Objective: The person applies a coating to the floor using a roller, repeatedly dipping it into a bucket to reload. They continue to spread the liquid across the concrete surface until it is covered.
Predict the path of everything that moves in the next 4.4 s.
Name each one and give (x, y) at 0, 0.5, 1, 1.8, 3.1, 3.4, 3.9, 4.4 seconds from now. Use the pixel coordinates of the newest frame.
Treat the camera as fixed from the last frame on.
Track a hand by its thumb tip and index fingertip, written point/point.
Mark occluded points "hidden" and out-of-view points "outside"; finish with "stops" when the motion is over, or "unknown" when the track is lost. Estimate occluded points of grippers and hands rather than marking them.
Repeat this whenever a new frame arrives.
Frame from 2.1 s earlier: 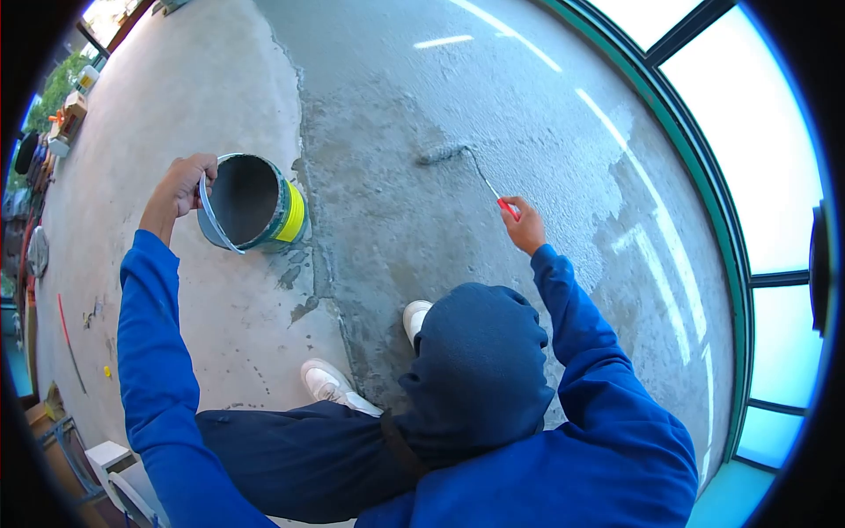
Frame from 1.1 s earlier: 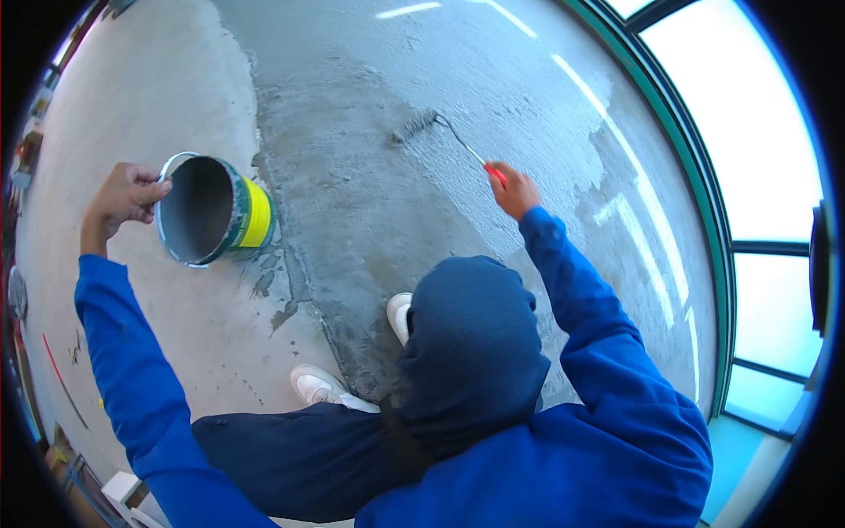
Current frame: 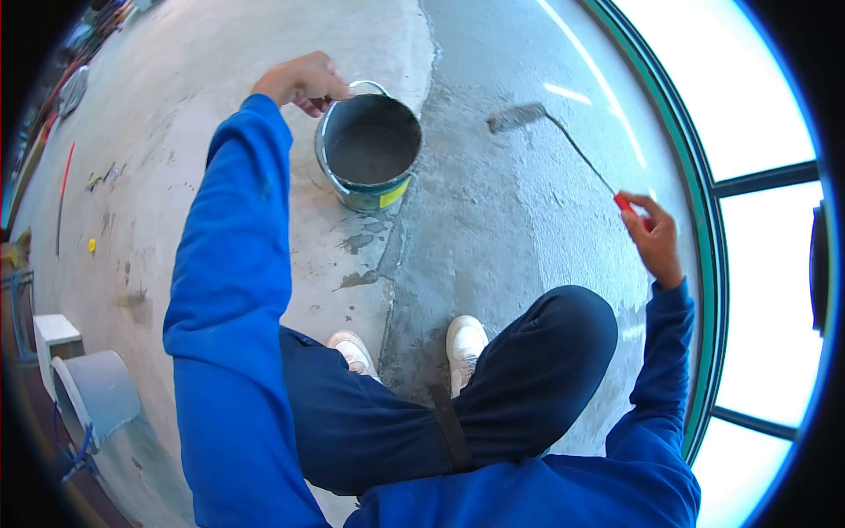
paint roller with red handle: (560, 136) (391, 149) (396, 136) (418, 146) (550, 154) (531, 92) (547, 139) (574, 285)
green bucket with yellow label: (370, 150) (361, 154) (361, 155) (366, 152) (394, 143) (398, 131) (395, 145) (389, 159)
left hand: (351, 93)/(345, 99) (346, 95)/(334, 102) (346, 97)/(333, 103) (334, 95)/(329, 102) (359, 90)/(353, 96) (364, 90)/(360, 92) (358, 93)/(352, 98) (353, 93)/(348, 93)
right hand: (627, 213)/(624, 196) (441, 144)/(430, 138) (489, 164)/(475, 149) (512, 204)/(503, 192) (561, 195)/(564, 187) (546, 122)/(548, 116) (558, 184)/(561, 174) (579, 346)/(586, 332)

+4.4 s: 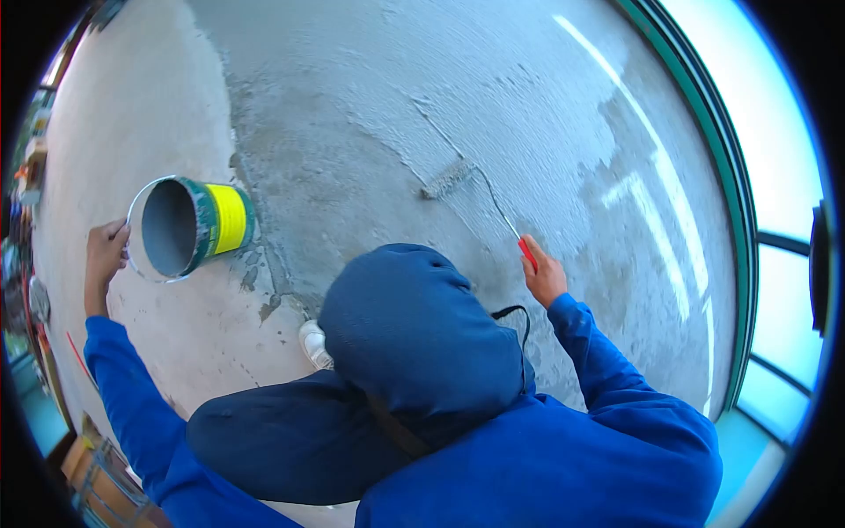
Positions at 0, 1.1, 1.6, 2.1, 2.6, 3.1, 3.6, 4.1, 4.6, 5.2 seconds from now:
paint roller with red handle: (482, 189) (509, 188) (585, 274) (486, 156) (569, 284) (466, 174) (346, 64) (282, 19) (312, 47) (478, 204)
green bucket with yellow label: (194, 226) (196, 226) (194, 225) (195, 227) (194, 224) (190, 226) (166, 223) (157, 218) (165, 223) (188, 227)
right hand: (524, 259)/(526, 238) (555, 250)/(555, 233) (605, 337)/(608, 323) (531, 209)/(531, 193) (595, 344)/(599, 329) (510, 240)/(512, 222) (388, 107)/(390, 93) (318, 35)/(320, 30) (354, 77)/(356, 69) (518, 280)/(522, 261)

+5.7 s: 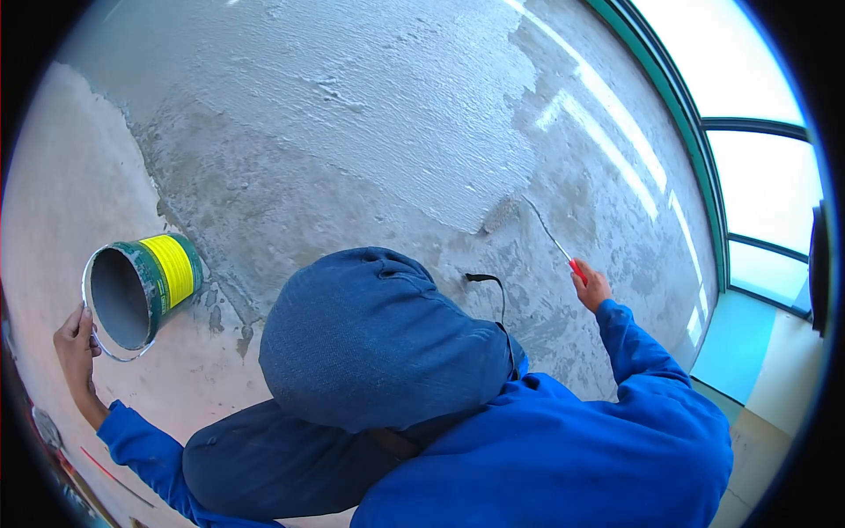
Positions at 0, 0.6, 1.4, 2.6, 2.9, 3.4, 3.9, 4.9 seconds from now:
paint roller with red handle: (533, 219) (368, 96) (183, 35) (534, 206) (555, 198) (399, 76) (217, 21) (396, 105)
green bucket with yellow label: (141, 288) (135, 286) (108, 282) (142, 286) (142, 285) (138, 284) (111, 273) (135, 283)
right hand: (574, 275)/(575, 260) (427, 143)/(426, 128) (225, 29)/(226, 25) (575, 256)/(575, 241) (589, 249)/(590, 236) (460, 115)/(457, 102) (265, 23)/(268, 20) (462, 152)/(460, 139)

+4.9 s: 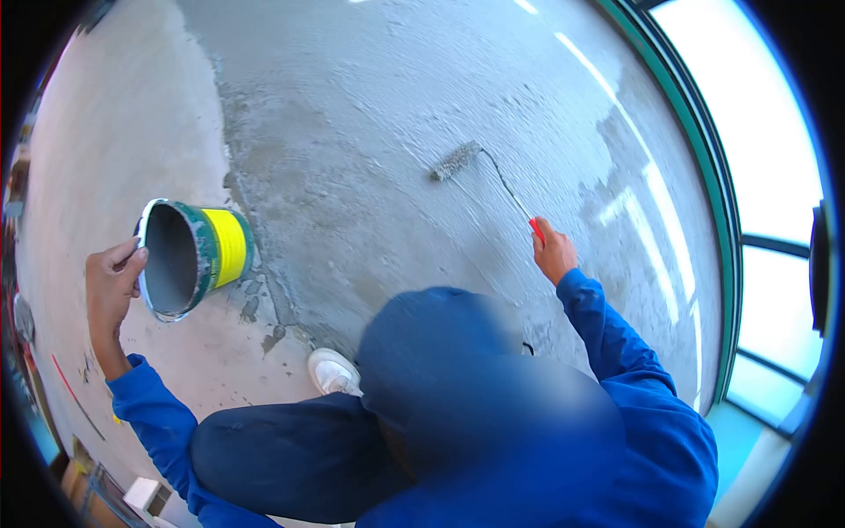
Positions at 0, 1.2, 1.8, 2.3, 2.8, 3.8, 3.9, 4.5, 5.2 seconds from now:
paint roller with red handle: (490, 169) (415, 122) (284, 27) (344, 93) (493, 253) (410, 150) (377, 107) (293, 11) (303, 42)
left hand: (141, 249)/(139, 239) (140, 253)/(138, 240) (138, 248)/(134, 236) (131, 257)/(128, 246) (134, 256)/(135, 244) (127, 254)/(128, 240) (128, 264)/(126, 249) (114, 360)/(109, 354) (144, 364)/(140, 358)
right hand: (535, 233)/(537, 220) (464, 181)/(467, 170) (321, 45)/(326, 42) (394, 141)/(390, 119) (533, 329)/(533, 304) (452, 215)/(440, 189) (416, 159)/(405, 137) (320, 39)/(316, 30) (352, 61)/(340, 51)

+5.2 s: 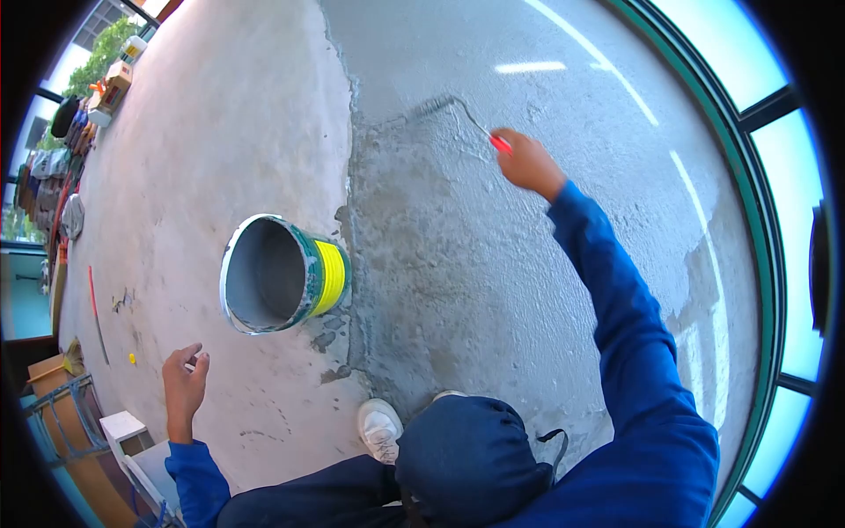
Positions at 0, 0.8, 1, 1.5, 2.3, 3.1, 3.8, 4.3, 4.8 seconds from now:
paint roller with red handle: (461, 112) (545, 268) (552, 240) (534, 210) (572, 423) (555, 408) (577, 297) (593, 440) (575, 384)
left hand: (203, 357)/(199, 348) (214, 335)/(207, 323) (212, 332)/(206, 320) (137, 355)/(133, 351) (156, 200)/(156, 202) (193, 213)/(192, 207) (146, 256)/(144, 256) (156, 235)/(153, 235) (145, 246)/(142, 247)
right hand: (504, 151)/(493, 134) (567, 345)/(570, 317) (580, 314)/(580, 290) (565, 273)/(563, 252) (566, 486)/(575, 470) (560, 461)/(567, 458) (590, 353)/(598, 345) (590, 489)/(595, 483) (578, 440)/(585, 433)

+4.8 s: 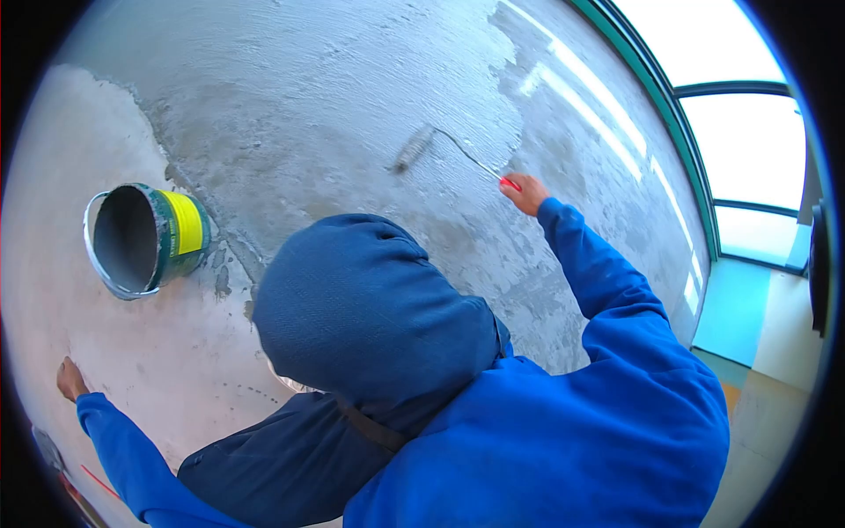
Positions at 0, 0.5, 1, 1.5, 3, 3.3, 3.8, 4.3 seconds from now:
paint roller with red handle: (453, 147) (371, 40) (520, 157) (463, 116) (296, 70) (205, 44) (195, 54) (335, 111)
left hand: (64, 356)/(65, 363) (67, 392)/(68, 396) (61, 358)/(63, 365) (64, 372)/(65, 379) (82, 376)/(84, 379) (89, 361)/(88, 363) (88, 347)/(87, 350) (80, 351)/(82, 354)
right hand: (500, 188)/(503, 182) (413, 60)/(419, 58) (560, 194)/(562, 189) (512, 151)/(513, 145) (348, 94)/(356, 90) (239, 51)/(256, 43) (233, 56)/(246, 52) (395, 142)/(405, 142)

